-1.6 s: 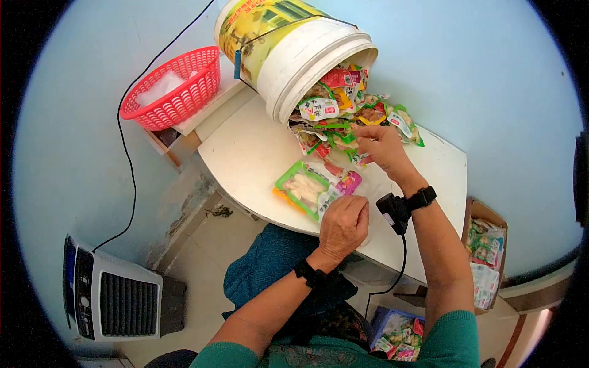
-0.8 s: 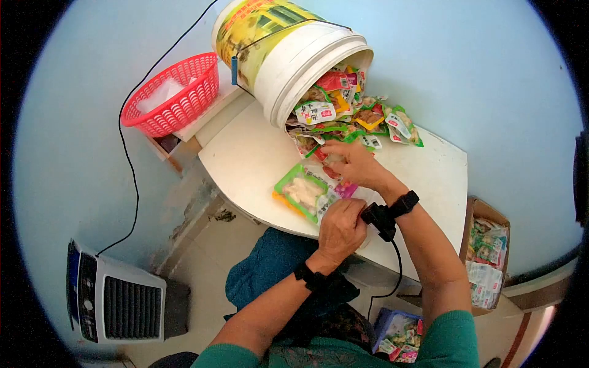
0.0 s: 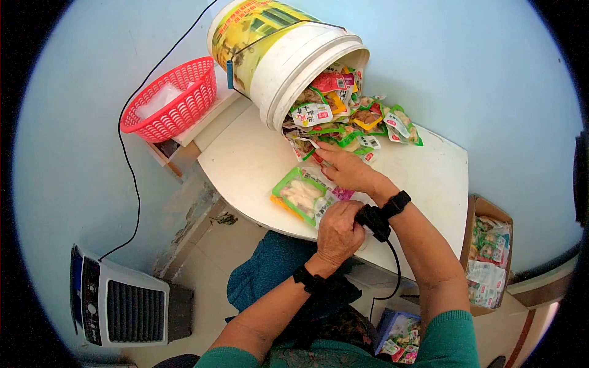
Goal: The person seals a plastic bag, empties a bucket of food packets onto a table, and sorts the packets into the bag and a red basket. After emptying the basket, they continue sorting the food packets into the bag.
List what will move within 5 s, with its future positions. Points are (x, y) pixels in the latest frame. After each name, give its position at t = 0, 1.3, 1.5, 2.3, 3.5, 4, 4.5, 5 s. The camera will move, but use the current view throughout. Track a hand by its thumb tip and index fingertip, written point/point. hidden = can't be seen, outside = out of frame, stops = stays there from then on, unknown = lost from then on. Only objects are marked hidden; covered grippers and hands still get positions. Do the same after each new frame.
clear zip bag of food packets: (313, 196) (316, 194) (316, 195) (327, 203) (326, 214) (328, 212) (324, 212) (320, 212)
pink and white snack packet: hidden hidden hidden (419, 217) (423, 222) (403, 260) (352, 233) (352, 237)
left hand: (355, 221)/(361, 204) (361, 210)/(360, 206) (359, 210)/(359, 207) (362, 213)/(363, 209) (354, 248)/(355, 246) (358, 243)/(362, 235) (357, 250)/(364, 236) (353, 248)/(359, 236)
right hand: (325, 170)/(316, 152) (347, 150)/(341, 141) (346, 145)/(342, 139) (433, 232)/(435, 229) (436, 227)/(444, 219) (420, 263)/(423, 250) (381, 244)/(371, 231) (383, 251)/(375, 235)

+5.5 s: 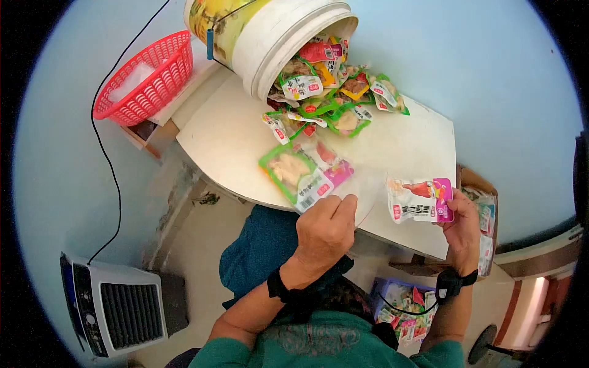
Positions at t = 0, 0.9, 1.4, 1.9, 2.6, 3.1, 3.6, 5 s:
pink and white snack packet: (420, 201) (415, 161) stops
pink and white snack packet: hidden (340, 51) (340, 51) (336, 57) (340, 79) (345, 92) (374, 124) (388, 130)
yellow-edged snack packet: hidden hidden hidden hidden (326, 80) (327, 97) (337, 130) (349, 141)
left hand: (351, 208)/(353, 200) (348, 190)/(348, 194) stops
right hand: (451, 202)/(440, 185) (399, 120)/(400, 110) (348, 72)/(348, 64) (337, 67)/(342, 72) (346, 90)/(350, 95) (353, 103)/(358, 108) (388, 127)/(393, 132) (382, 94)/(383, 90)

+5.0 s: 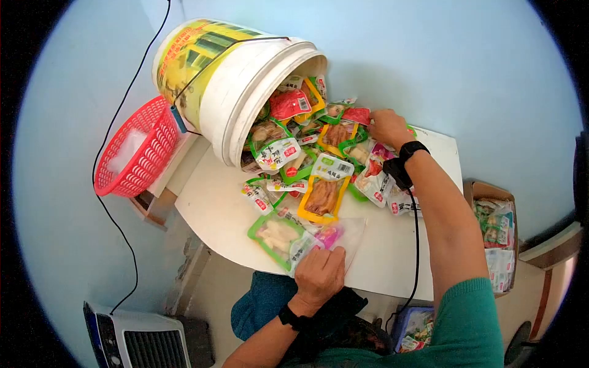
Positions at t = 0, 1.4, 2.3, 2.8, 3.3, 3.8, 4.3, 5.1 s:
clear zip bag of food packets: (304, 241) (298, 261) (299, 284) (303, 276) (316, 270) (308, 279) (253, 365) (241, 341)
red and white snack packet: (357, 116) (396, 285) (314, 267) (309, 253) (313, 253) (308, 268) outside (247, 344)
left hand: (339, 256)/(341, 252) (336, 283)/(337, 279) (343, 320)/(348, 313) (344, 323)/(344, 312) (314, 324)/(320, 314) (306, 315)/(312, 306) (206, 355)/(227, 345) (204, 328)/(215, 325)
right hand: (372, 129)/(374, 123) (437, 282)/(432, 285) (345, 281)/(337, 264) (331, 270)/(329, 257) (388, 284)/(408, 260) (384, 274)/(377, 263) (323, 346)/(328, 350) (301, 331)/(304, 327)

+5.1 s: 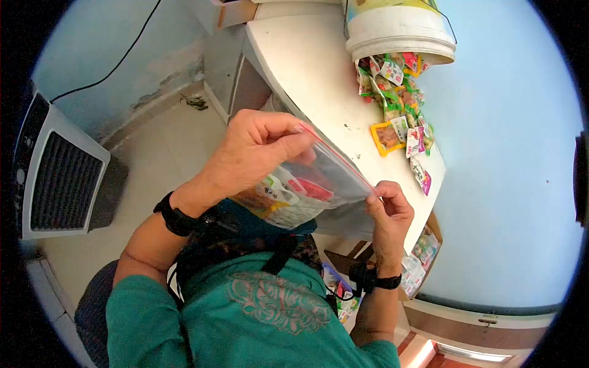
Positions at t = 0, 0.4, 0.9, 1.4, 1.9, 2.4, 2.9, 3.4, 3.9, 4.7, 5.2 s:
clear zip bag of food packets: (299, 182) (316, 192) (315, 184) (337, 198) (333, 195) (320, 193) (290, 194) (282, 194) (371, 219) (439, 245) (420, 231)
red and white snack packet: (307, 189) (313, 199) (312, 195) (326, 197) (323, 197) (312, 202) (295, 201) (286, 197) hidden hidden hidden
left hand: (306, 136)/(314, 142) (305, 135)/(310, 144) (310, 173)/(316, 132) (325, 182)/(326, 174) (321, 184)/(322, 175) (328, 167)/(323, 161) (302, 179)/(296, 173) (291, 180)/(289, 176) (323, 197)/(319, 197) (410, 217)/(406, 214) (408, 216)/(405, 212)
right hand: (370, 196)/(372, 193) (384, 222)/(389, 221) (371, 205)/(375, 204) (367, 206)/(371, 203) (357, 206)/(369, 179) (303, 220)/(302, 195) (317, 222)/(326, 194) (302, 219)/(308, 193) (383, 240)/(383, 221) (438, 251)/(439, 251) (411, 234)/(410, 239)

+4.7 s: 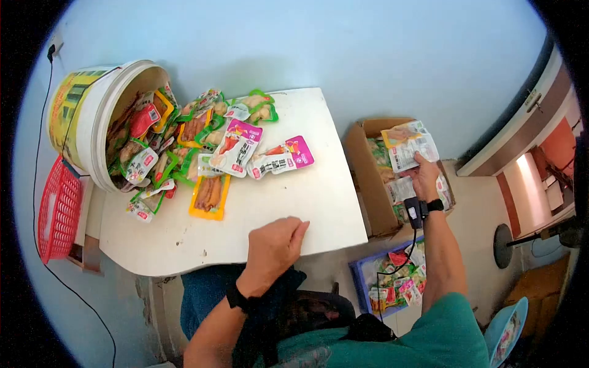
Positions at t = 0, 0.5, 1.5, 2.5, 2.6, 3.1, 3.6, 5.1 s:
clear zip bag of food packets: (410, 145) (388, 143) hidden hidden hidden hidden hidden hidden
white bucket with yellow label: (109, 121) (109, 121) (109, 121) (114, 111) (115, 111) (122, 99) (125, 89) (74, 116)
left hand: (304, 226)/(298, 229) (304, 225)/(296, 226) (183, 217)/(195, 219) (88, 171)/(101, 149) (88, 170)/(101, 149) (73, 162)/(89, 138) (70, 156)/(80, 133) unknown
right hand: (416, 152)/(417, 147) (385, 157)/(390, 159) (270, 89)/(245, 106) (89, 112)/(98, 106) (94, 111)/(103, 105) (120, 87)/(120, 82) (137, 55)/(125, 56) (89, 25)/(62, 52)

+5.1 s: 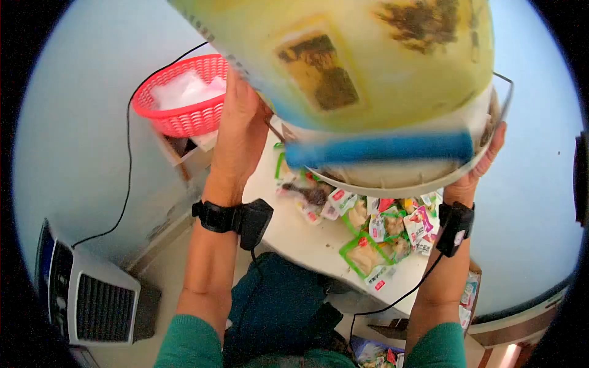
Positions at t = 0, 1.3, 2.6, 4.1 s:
white bucket with yellow label: (368, 83) (174, 260) (203, 249) (215, 251)
left hand: (242, 79)/(250, 48) (256, 295)/(258, 283) (223, 303)/(225, 299) (208, 278)/(213, 276)
right hand: (507, 134)/(483, 99) (158, 359)/(145, 330) (179, 269)/(186, 264) (374, 280)/(398, 247)

